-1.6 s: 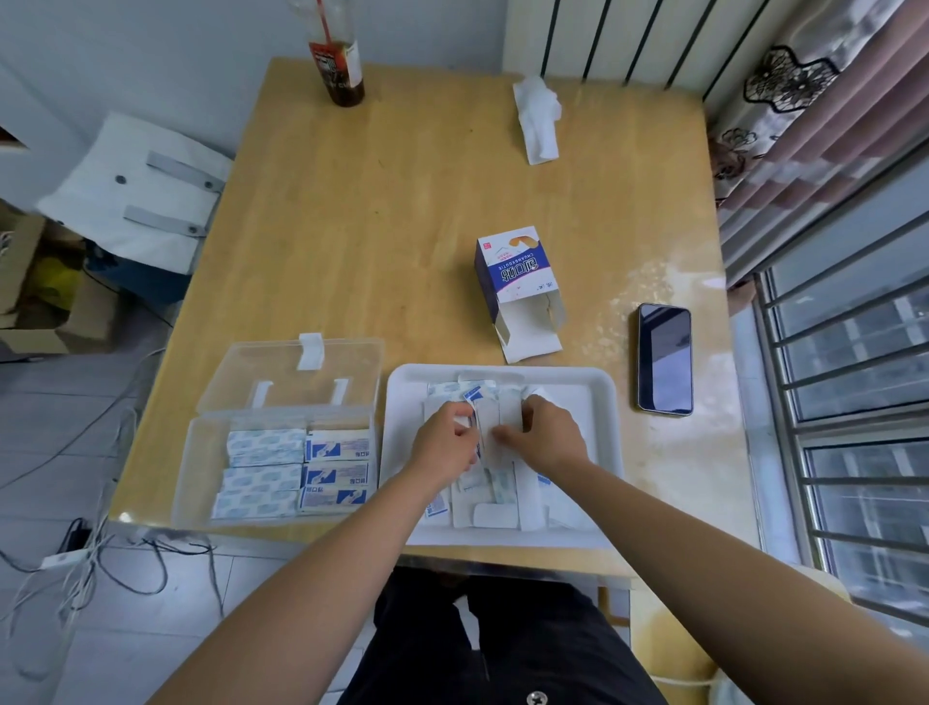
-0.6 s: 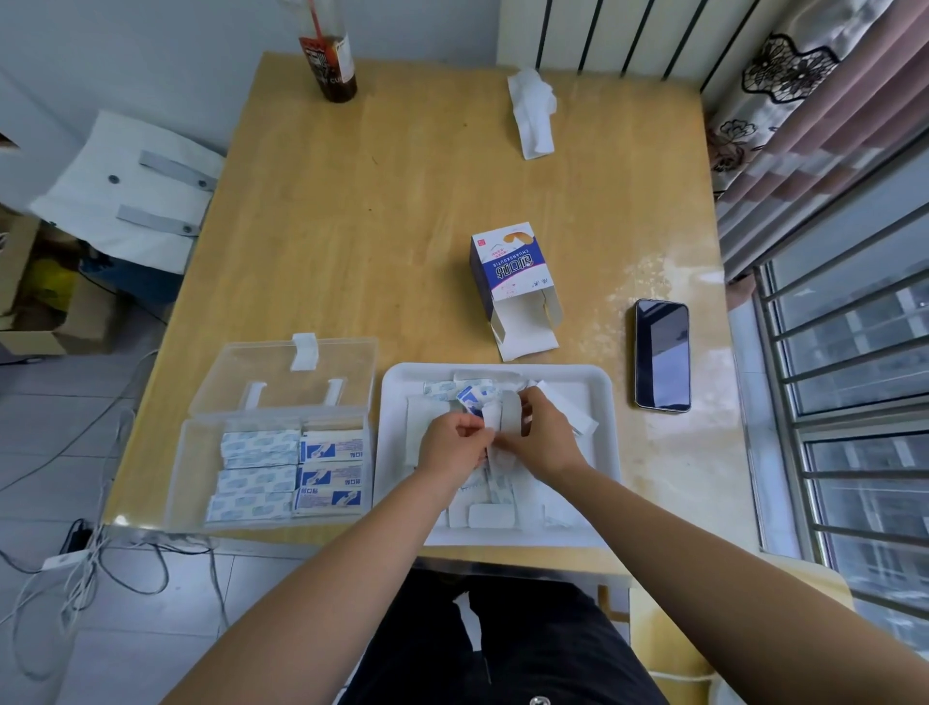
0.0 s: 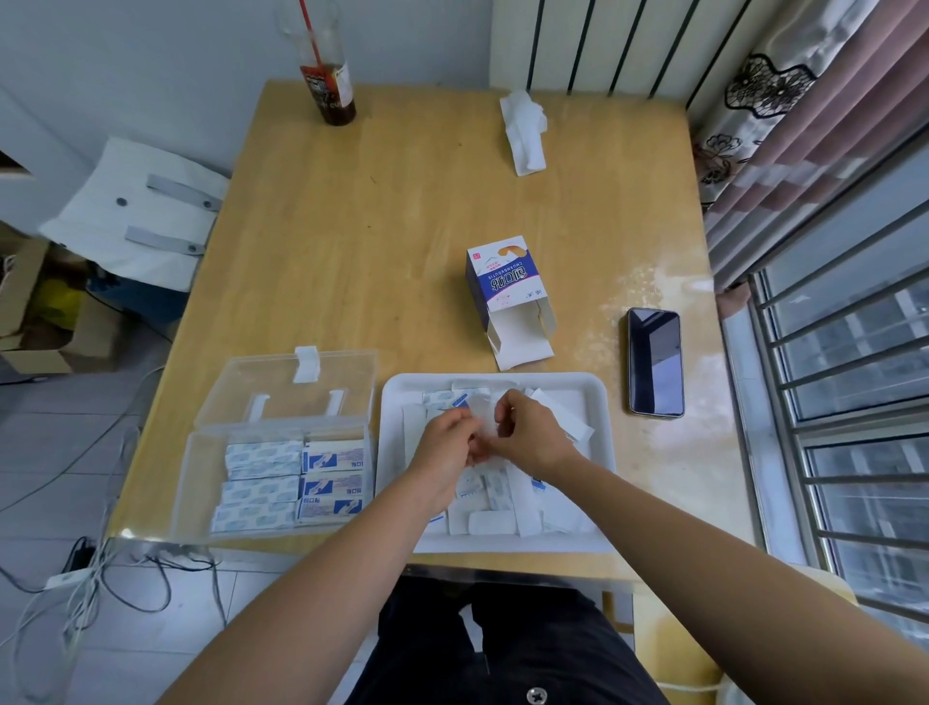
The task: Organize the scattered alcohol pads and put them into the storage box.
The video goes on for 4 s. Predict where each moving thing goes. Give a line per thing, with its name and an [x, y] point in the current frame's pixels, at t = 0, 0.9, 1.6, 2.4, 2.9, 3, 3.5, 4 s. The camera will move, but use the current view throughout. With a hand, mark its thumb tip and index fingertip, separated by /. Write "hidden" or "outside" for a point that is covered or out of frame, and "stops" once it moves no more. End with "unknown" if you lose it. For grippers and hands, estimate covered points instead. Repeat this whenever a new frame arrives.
stack of blue and white pad packets: [483, 420] [426, 448] [428, 452] [471, 425] [459, 421] [460, 422] [454, 416] [412, 454]
left hand: [475, 426]/[487, 427] [423, 438]/[444, 429] [426, 442]/[447, 438] [483, 433]/[463, 431] [487, 409]/[487, 418] [485, 413]/[484, 424] [467, 389]/[480, 405] [413, 453]/[430, 447]
right hand: [474, 444]/[499, 426] [493, 416]/[504, 420] [490, 424]/[499, 430] [506, 430]/[509, 431] [508, 413]/[494, 419] [499, 419]/[502, 424] [466, 424]/[473, 439] [457, 455]/[488, 458]

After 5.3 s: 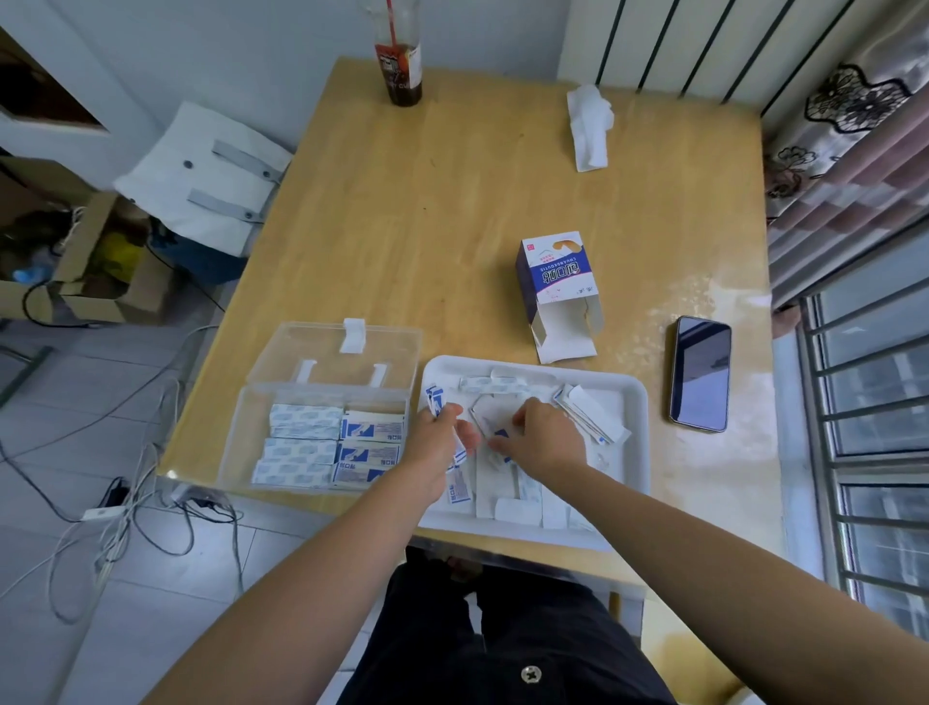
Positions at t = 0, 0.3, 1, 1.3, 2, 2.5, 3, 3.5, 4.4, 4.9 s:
stack of blue and white pad packets: [444, 422] [441, 431] [449, 429] [473, 412] [447, 428] [443, 422] [489, 411] [529, 427] [535, 406] [512, 401]
left hand: [450, 410]/[462, 411] [454, 428]/[461, 428] [463, 427]/[471, 428] [476, 419]/[476, 426] [454, 419]/[464, 422] [466, 394]/[471, 420] [497, 391]/[517, 398] [521, 432]/[520, 405] [526, 386]/[520, 405] [490, 371]/[485, 412]
right hand: [496, 435]/[520, 427] [492, 439]/[523, 409] [515, 430]/[528, 428] [483, 442]/[504, 442] [493, 436]/[519, 417] [477, 420]/[497, 426] [490, 424]/[491, 432] [556, 452]/[558, 435] [547, 413]/[550, 411] [515, 384]/[520, 411]

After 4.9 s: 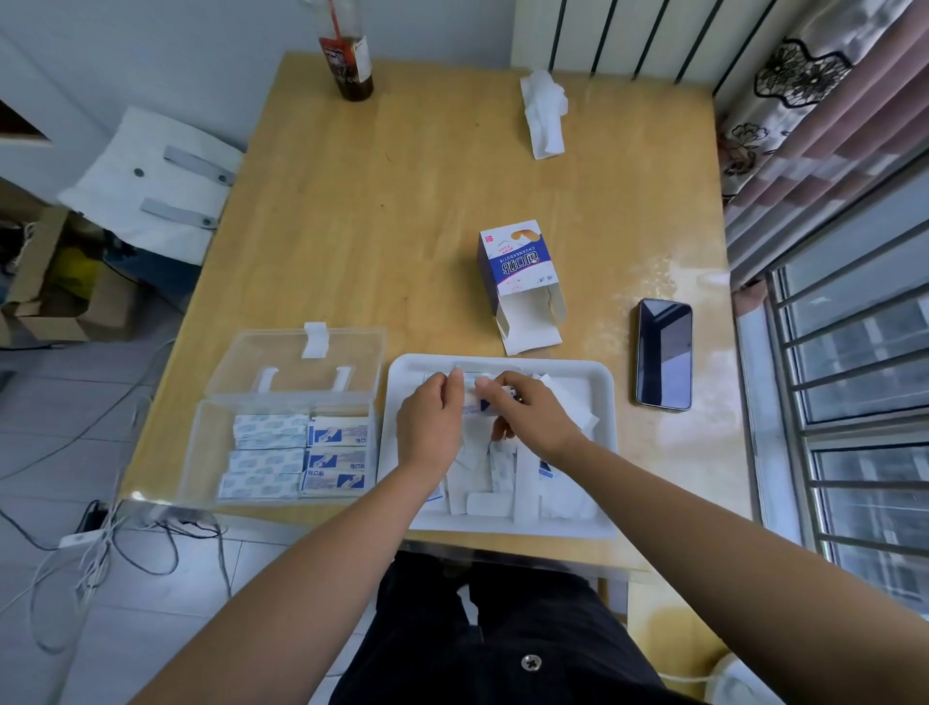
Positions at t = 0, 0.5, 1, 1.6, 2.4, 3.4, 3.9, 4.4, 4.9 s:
stack of blue and white pad packets: [476, 395] [454, 398] [423, 390] [397, 403] [315, 404] [293, 434] [339, 455] [339, 457] [362, 448]
left hand: [453, 367]/[450, 409] [429, 364]/[431, 386] [437, 368]/[440, 377] [376, 378]/[386, 389] [310, 450]/[335, 452] [295, 436]/[290, 439] [320, 441]/[317, 439] [321, 443]/[303, 446] [347, 450]/[353, 430]
right hand: [478, 378]/[486, 405] [460, 367]/[472, 395] [441, 366]/[460, 390] [404, 376]/[399, 399] [336, 400]/[334, 398] [321, 418]/[317, 417] [361, 410]/[370, 387] stops

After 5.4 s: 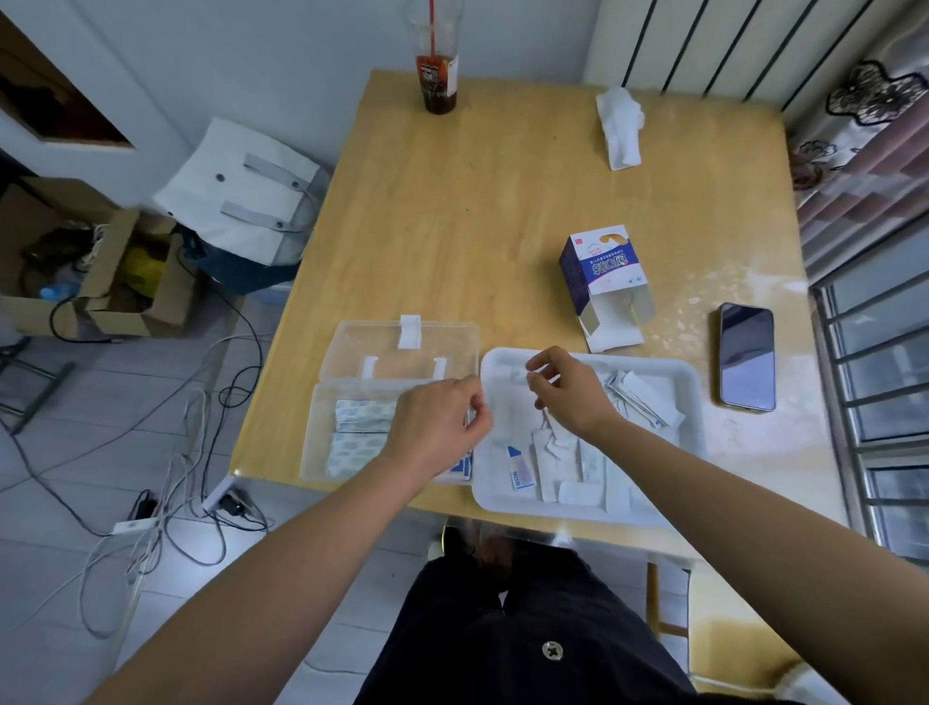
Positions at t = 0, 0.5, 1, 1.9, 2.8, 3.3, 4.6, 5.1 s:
bunch of blue and white pad packets: [644, 398] [635, 383] [626, 366] [575, 392] [570, 403] [578, 400] [560, 397] [567, 397]
left hand: [484, 401]/[478, 406] [561, 424]/[559, 424] [601, 377]/[605, 389] [574, 394]/[576, 406] [581, 398]/[577, 398] [587, 406]/[576, 394] [578, 396]/[572, 393] [557, 396]/[560, 386]
right hand: [531, 371]/[530, 370] [629, 406]/[649, 381] [641, 380]/[640, 384] [593, 391]/[589, 402] [581, 408]/[593, 401] [598, 399]/[607, 409] [591, 402]/[581, 393] [598, 394]/[602, 392]

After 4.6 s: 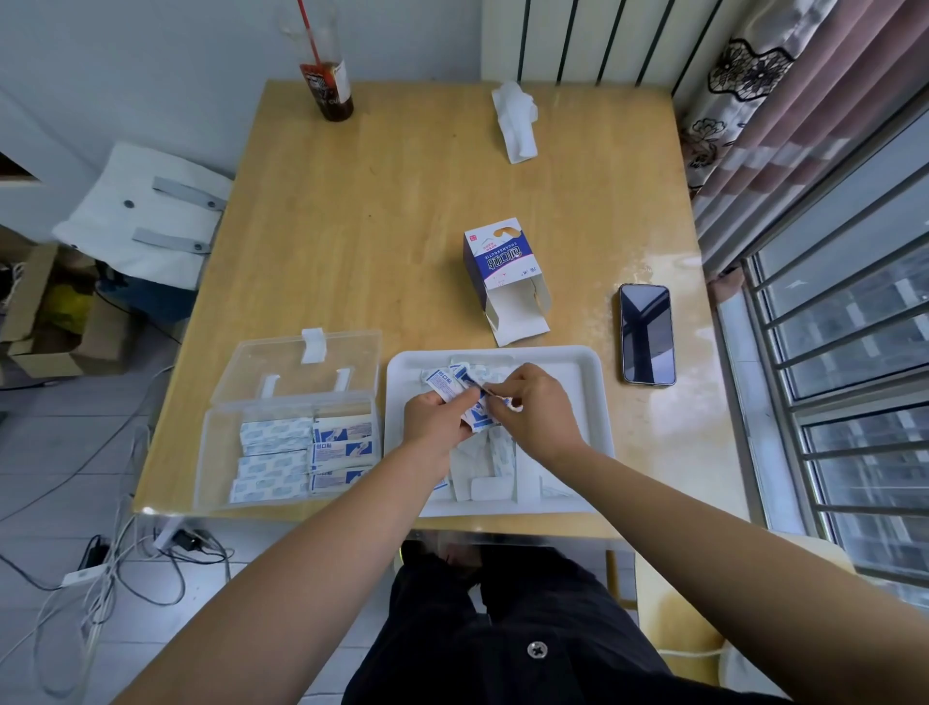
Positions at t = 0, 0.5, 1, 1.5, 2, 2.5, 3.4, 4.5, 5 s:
bunch of blue and white pad packets: [459, 395] [465, 395] [469, 395] [461, 405] [483, 438] [487, 439] [426, 398] [494, 421] [482, 396]
left hand: [477, 393]/[473, 390] [457, 395]/[464, 384] [461, 391]/[486, 379] [461, 394]/[479, 394] [495, 427]/[504, 431] [501, 436]/[509, 439] [444, 400]/[432, 401] [510, 421]/[511, 426] [483, 396]/[506, 404]
right hand: [489, 397]/[480, 389] [493, 388]/[497, 386] [496, 388]/[493, 386] [521, 409]/[527, 393] [543, 436]/[538, 414] [540, 444]/[551, 433] [531, 444]/[521, 444] [565, 425]/[540, 422] [522, 385]/[524, 387]

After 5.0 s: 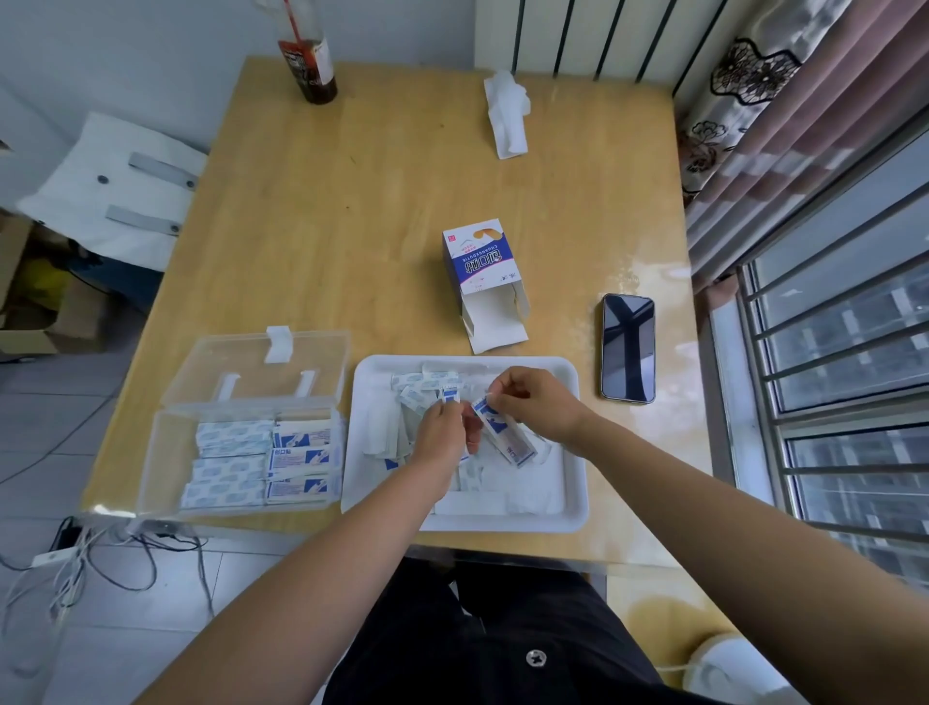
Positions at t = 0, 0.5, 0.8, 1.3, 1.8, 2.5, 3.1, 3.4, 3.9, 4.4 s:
bunch of blue and white pad packets: [451, 407] [464, 419] [435, 428] [438, 436] [438, 432] [443, 419] [434, 412] [430, 419] [437, 418] [465, 432]
left hand: [451, 407]/[475, 416] [470, 416]/[485, 413] [434, 436]/[451, 429] [438, 438]/[452, 433] [442, 435]/[453, 430] [449, 419]/[464, 417] [439, 408]/[452, 407] [432, 424]/[445, 422] [445, 422]/[452, 422] [475, 412]/[493, 414]
right hand: [492, 399]/[494, 401] [480, 398]/[474, 388] [534, 423]/[521, 401] [507, 419]/[503, 374] [521, 410]/[507, 382] [499, 387]/[497, 382] [504, 413]/[507, 382] [479, 444]/[506, 408] [489, 415]/[503, 418] [458, 439]/[466, 427]

